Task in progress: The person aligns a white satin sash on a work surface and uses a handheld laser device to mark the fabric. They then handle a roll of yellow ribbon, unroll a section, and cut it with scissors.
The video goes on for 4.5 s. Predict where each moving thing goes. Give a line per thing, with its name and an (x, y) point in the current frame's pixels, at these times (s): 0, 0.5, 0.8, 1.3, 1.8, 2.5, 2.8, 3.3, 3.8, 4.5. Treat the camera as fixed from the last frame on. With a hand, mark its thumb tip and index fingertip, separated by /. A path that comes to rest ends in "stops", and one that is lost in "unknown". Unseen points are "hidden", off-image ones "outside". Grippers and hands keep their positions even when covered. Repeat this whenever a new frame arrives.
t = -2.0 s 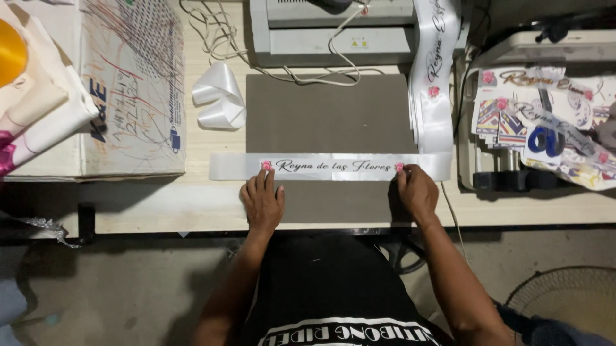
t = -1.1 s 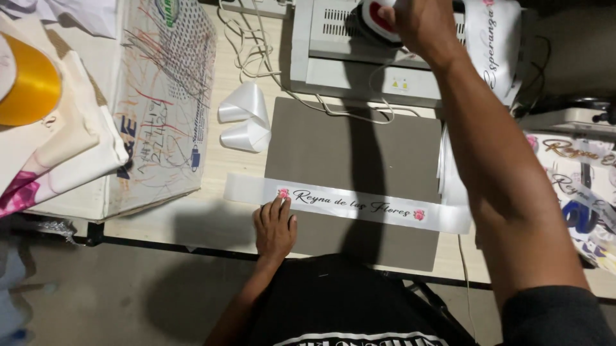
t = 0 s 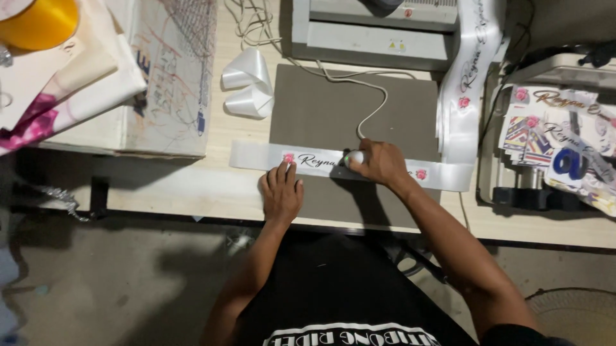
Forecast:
white and red corded mini heat press: (362, 159) (360, 161) (356, 162) (339, 163) (324, 161) (298, 156) (290, 157) (335, 160) (373, 162) (422, 167)
left hand: (301, 182)/(292, 165) (301, 185)/(294, 163) (300, 186)/(294, 163) (300, 186)/(293, 164) (299, 186)/(292, 165) (286, 182)/(279, 173) (283, 184)/(274, 176) (287, 181)/(281, 169) stops
right hand: (350, 163)/(362, 153) (348, 157)/(362, 153) (343, 154)/(359, 153) (327, 154)/(339, 158) (309, 153)/(323, 158) (284, 149)/(299, 154) (276, 149)/(290, 153) (326, 152)/(337, 158) (367, 152)/(378, 161) (421, 159)/(424, 164)

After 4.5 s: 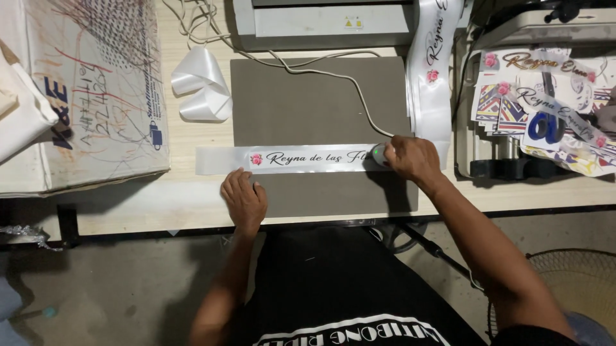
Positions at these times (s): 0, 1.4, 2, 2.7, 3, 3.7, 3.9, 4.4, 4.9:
white and red corded mini heat press: (391, 154) (388, 154) (359, 156) (394, 154) (395, 154) (371, 155) (358, 155) (336, 155) (314, 157)
right hand: (387, 146)/(393, 150) (386, 146)/(392, 153) (353, 151)/(363, 158) (392, 149)/(395, 153) (395, 146)/(399, 151) (368, 147)/(374, 152) (353, 148)/(363, 157) (328, 148)/(340, 154) (305, 149)/(317, 154)

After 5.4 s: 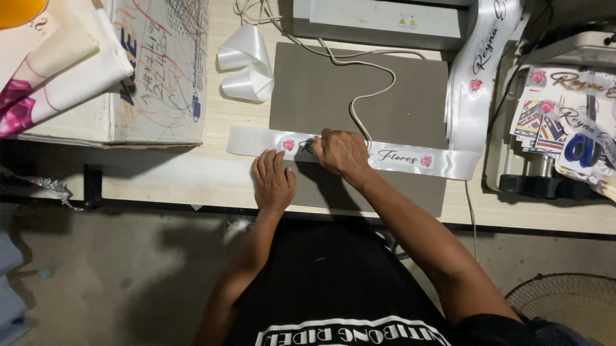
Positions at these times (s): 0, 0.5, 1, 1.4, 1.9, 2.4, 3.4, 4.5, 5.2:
white and red corded mini heat press: (326, 147) (301, 145) (295, 143) (295, 144) (302, 144) (363, 150) (431, 158) (429, 158) (389, 155)
right hand: (317, 138)/(328, 145) (293, 134)/(303, 141) (285, 135)/(295, 139) (285, 136)/(296, 141) (296, 135)/(305, 140) (361, 140)/(365, 151) (436, 148)/(436, 156) (431, 149)/(432, 154) (387, 145)/(391, 153)

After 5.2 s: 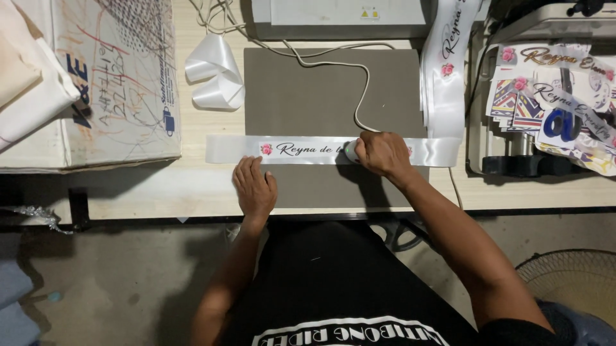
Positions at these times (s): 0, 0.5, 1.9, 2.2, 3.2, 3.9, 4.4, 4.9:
white and red corded mini heat press: (364, 150) (328, 149) (284, 154) (279, 152) (269, 152) (365, 145) (400, 150) (402, 149)
right hand: (360, 140)/(366, 148) (320, 141)/(329, 147) (273, 149)/(284, 153) (267, 146)/(279, 148) (257, 144)/(268, 146) (365, 134)/(369, 142) (403, 139)/(404, 144) (405, 138)/(407, 145)

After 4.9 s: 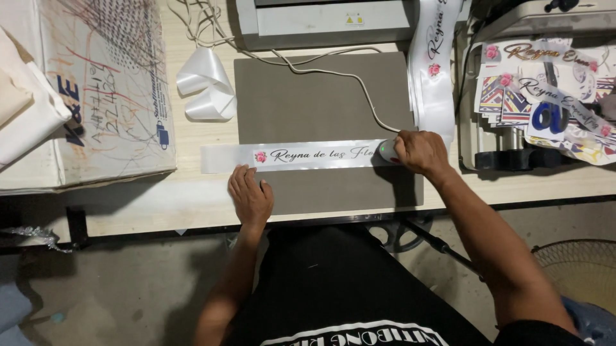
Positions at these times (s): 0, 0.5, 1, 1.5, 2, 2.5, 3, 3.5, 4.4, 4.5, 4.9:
white and red corded mini heat press: (397, 150) (384, 149) (326, 151) (279, 157) (255, 161) (280, 157) (354, 149) (396, 149) (367, 3) outside outside
left hand: (262, 182)/(253, 169) (263, 181)/(252, 168) (262, 181)/(251, 168) (260, 181)/(249, 169) (260, 184)/(248, 171) (257, 183)/(249, 169) (259, 182)/(250, 167) (259, 182)/(251, 167) (256, 169)/(247, 154) (257, 167)/(248, 151) (258, 156)/(251, 143)
right hand: (398, 139)/(401, 146) (385, 139)/(386, 144) (320, 141)/(326, 147) (268, 149)/(279, 153) (242, 150)/(250, 146) (266, 148)/(276, 151) (355, 140)/(358, 149) (398, 140)/(399, 146) outside outside outside

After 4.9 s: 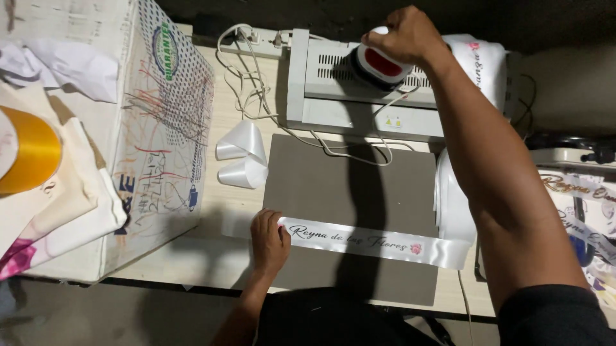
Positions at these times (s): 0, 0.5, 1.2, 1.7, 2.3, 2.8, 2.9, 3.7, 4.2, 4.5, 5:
white satin sash printed Reyna de las Flores: (346, 240) (346, 240) (342, 235) (348, 233) (348, 236) (356, 227) (356, 226) (350, 234) (342, 239) (342, 239) (344, 234)
left hand: (283, 227)/(280, 213) (288, 223)/(284, 210) (264, 223)/(258, 202) (249, 217)/(241, 211) (239, 205)/(242, 204) (235, 198)/(237, 202) (235, 198)/(237, 203) (248, 223)/(237, 207) (255, 242)/(253, 234) (268, 246)/(269, 238) (268, 242)/(269, 230)
right hand: (368, 39)/(385, 32) (363, 46)/(380, 41) (419, 243)/(420, 217) (427, 248)/(433, 235) (433, 244)/(434, 245) (459, 231)/(458, 233) (458, 231)/(458, 232) (389, 229)/(391, 219) (279, 231)/(280, 227) stops

